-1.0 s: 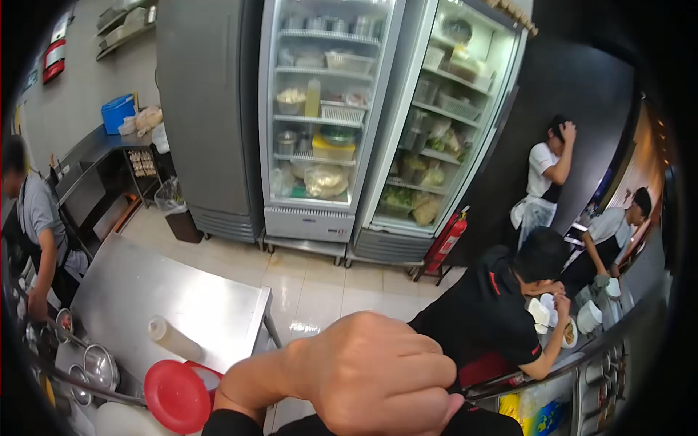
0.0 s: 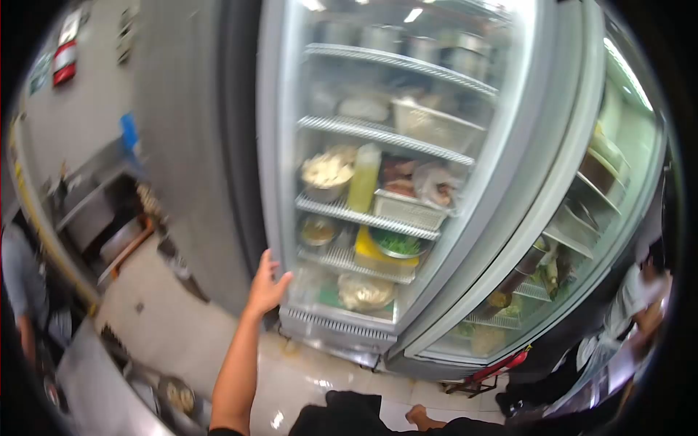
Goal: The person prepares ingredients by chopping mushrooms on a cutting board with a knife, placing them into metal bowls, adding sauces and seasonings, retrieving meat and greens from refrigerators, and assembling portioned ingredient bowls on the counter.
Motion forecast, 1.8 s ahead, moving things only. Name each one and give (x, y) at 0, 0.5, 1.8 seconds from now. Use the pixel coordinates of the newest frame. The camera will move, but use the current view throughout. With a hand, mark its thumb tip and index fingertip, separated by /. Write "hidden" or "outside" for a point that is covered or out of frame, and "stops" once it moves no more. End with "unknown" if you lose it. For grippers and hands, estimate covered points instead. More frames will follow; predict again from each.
glass refrigerator door with gray frame: (382, 174) (376, 158) (410, 153)
left hand: (289, 276)/(268, 250) (282, 183)/(274, 182) (276, 192)/(261, 190)
right hand: (409, 420)/(412, 417) (353, 339)/(358, 338) (290, 331)/(291, 332)

